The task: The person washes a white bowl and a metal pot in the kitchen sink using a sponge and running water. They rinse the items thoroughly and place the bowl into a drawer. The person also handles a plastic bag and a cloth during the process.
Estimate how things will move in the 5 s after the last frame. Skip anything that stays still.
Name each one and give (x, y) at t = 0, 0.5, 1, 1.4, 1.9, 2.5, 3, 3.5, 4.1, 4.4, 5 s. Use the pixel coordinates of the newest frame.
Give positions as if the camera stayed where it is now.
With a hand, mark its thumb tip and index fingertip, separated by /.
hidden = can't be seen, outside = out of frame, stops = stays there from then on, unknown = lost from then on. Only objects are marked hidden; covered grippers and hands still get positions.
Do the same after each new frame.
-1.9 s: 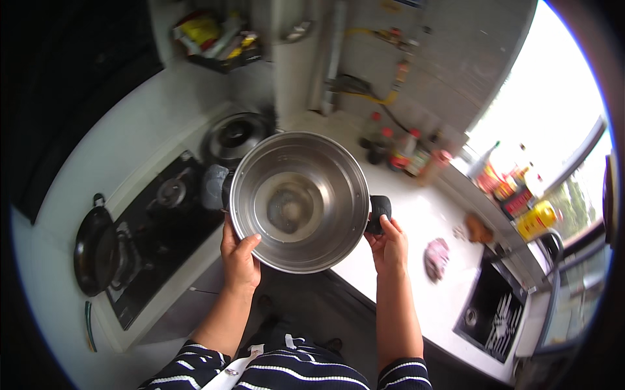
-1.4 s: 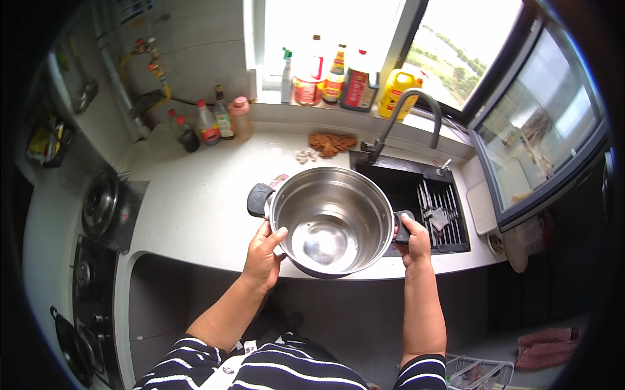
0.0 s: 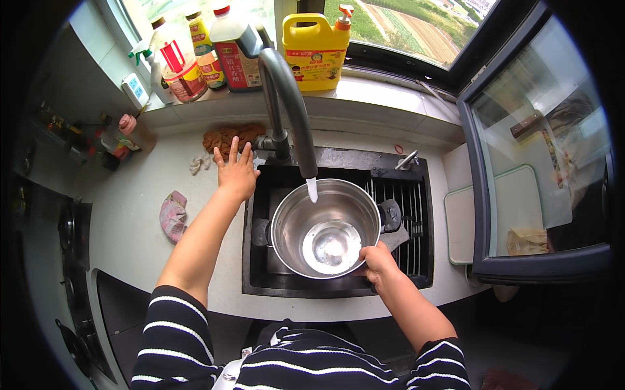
stainless steel pot with black handles: (325, 228) (320, 247) (313, 247) (320, 253) (318, 255) (316, 250) (321, 255) (319, 256) (319, 258) (318, 257) (320, 263)
gray scouring cloth: (396, 237) (396, 237) (387, 232) (396, 228) (342, 277) (310, 289) (305, 250) (307, 236) (337, 227) (349, 268) (317, 264)
left hand: (257, 170)/(250, 151) (268, 240)/(262, 239) (260, 260)/(259, 247) (265, 264)/(265, 250) (267, 266)/(267, 253) (268, 264)/(268, 250) (270, 271)/(271, 253) (269, 272)/(271, 256) (271, 274)/(272, 257) (269, 272)/(269, 257) (271, 279)/(272, 261)
right hand: (361, 257)/(360, 236) (363, 262)/(357, 259) (382, 231)/(390, 226) (401, 229)/(405, 227) (347, 273)/(346, 270) (321, 301)/(319, 295) (303, 227)/(313, 227) (318, 226)/(324, 229) (353, 257)/(344, 244) (357, 288)/(361, 277) (311, 229)/(313, 223)

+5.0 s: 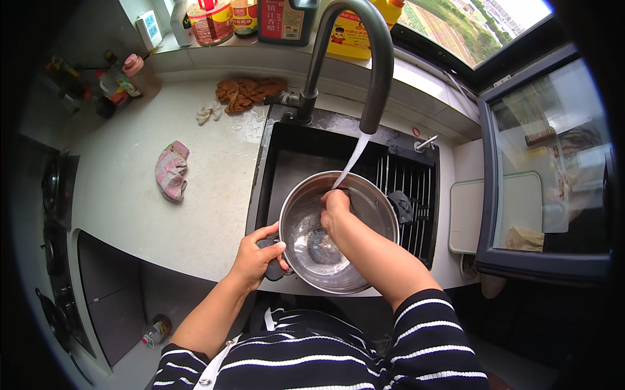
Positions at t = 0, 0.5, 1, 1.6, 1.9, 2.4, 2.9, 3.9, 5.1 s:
stainless steel pot with black handles: (338, 232) (338, 227) (339, 227) (336, 225) (338, 228) (338, 221) (339, 217) (321, 190) (321, 208)
gray scouring cloth: (325, 234) (317, 223) (292, 239) (319, 258) (330, 184) (340, 173) (289, 223) (350, 215) (283, 206)
left hand: (284, 245)/(283, 226) (283, 243)/(283, 224) (284, 243)/(284, 225) (283, 243)/(282, 225) (285, 246)/(284, 226) (287, 236)/(285, 220) (269, 200)/(286, 213) (292, 192)/(294, 184) (291, 124)/(273, 105)
right hand: (322, 196)/(324, 191) (314, 199)/(311, 192) (293, 246)/(289, 242) (313, 269)/(317, 276) (346, 186)/(348, 188) (344, 169)/(351, 174) (287, 229)/(292, 223) (356, 217)/(351, 213) (285, 220)/(279, 200)

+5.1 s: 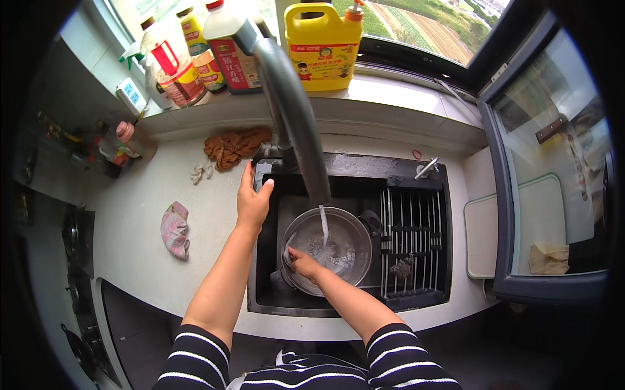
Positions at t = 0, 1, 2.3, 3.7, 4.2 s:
gray scouring cloth: (288, 253) (338, 245) (359, 223) (363, 218) (331, 241)
left hand: (271, 180)/(252, 161) (288, 269)/(285, 258) (290, 271)/(276, 240) (287, 273)/(273, 246) (287, 274)/(271, 247)
right hand: (291, 267)/(284, 247) (334, 261)/(335, 254) (350, 217)/(355, 222) (365, 233)/(365, 229) (333, 254)/(335, 247)

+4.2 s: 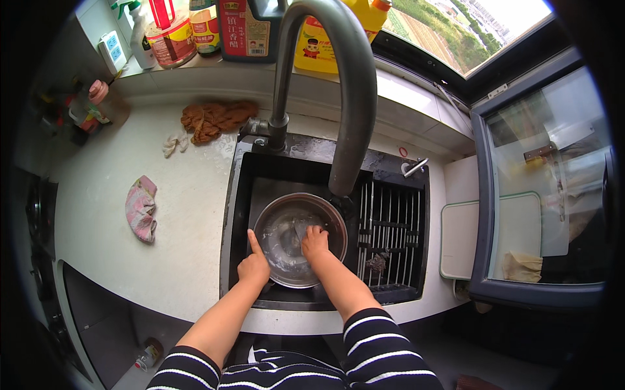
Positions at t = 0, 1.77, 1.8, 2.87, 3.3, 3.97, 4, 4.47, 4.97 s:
gray scouring cloth: (306, 228) (280, 247) (282, 246) (300, 235) (300, 230) (299, 227) (299, 227) (295, 242) (304, 217)
right hand: (307, 242)/(309, 235) (282, 213)/(283, 211) (279, 214)/(280, 212) (272, 221)/(272, 221) (275, 220)/(276, 219) (267, 239)/(266, 235) (266, 246)/(264, 242) (290, 262)/(291, 253) (310, 231)/(306, 229)

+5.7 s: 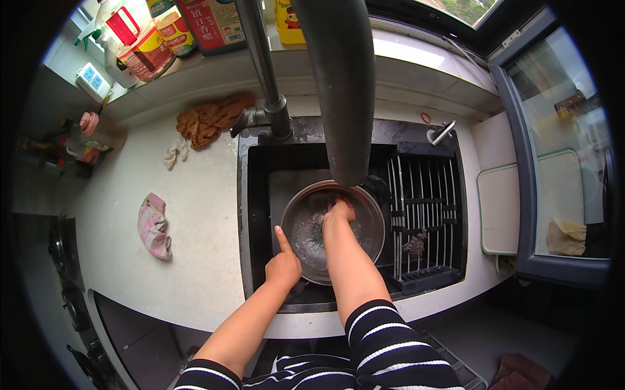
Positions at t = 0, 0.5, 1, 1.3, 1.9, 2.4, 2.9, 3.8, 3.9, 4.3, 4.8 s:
stainless steel pot with black handles: (332, 232) (333, 231) (334, 233) (336, 235) (336, 234) (338, 232) (333, 226) (217, 276) (206, 273) (203, 257) (189, 270)
gray scouring cloth: (330, 204) (318, 264) (353, 205) (335, 270) (359, 257) (341, 275) (364, 244) (267, 308) (255, 303) (239, 285) (254, 222)
left hand: (294, 258)/(271, 230) (294, 258)/(272, 229) (293, 260)/(273, 228) (293, 259)/(276, 227) (294, 256)/(278, 227) (294, 255)/(277, 226) (284, 244)/(271, 214) (165, 275)/(146, 236) (159, 273)/(141, 236) (164, 283)/(142, 257) (224, 344)/(202, 320)
right hand: (334, 196)/(340, 195) (312, 259)/(306, 256) (361, 233)/(360, 223) (337, 274)/(338, 270) (355, 260)/(359, 254) (332, 287)/(337, 269) (370, 262)/(367, 262) (280, 326)/(281, 327) (268, 321)/(268, 322) (245, 329)/(263, 304) (272, 259)/(275, 245)

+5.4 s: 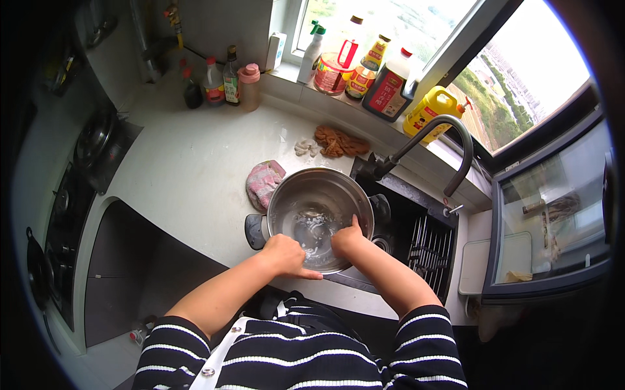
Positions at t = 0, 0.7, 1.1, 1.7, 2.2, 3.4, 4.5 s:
gray scouring cloth: (337, 237) (328, 236) (349, 212) (337, 240) (343, 238) (341, 232) (331, 246)
left hand: (320, 279)/(287, 265) (331, 216)/(331, 212) (351, 207)/(353, 199) (347, 221)/(347, 213) (346, 245)/(347, 236) (348, 231)/(347, 225) (335, 240)/(335, 236)
right hand: (339, 247)/(340, 244) (363, 214)/(363, 191) (364, 212)/(365, 192) (367, 210)/(366, 193) (379, 209)/(383, 204) (379, 217)/(367, 222) (381, 217)/(369, 222)

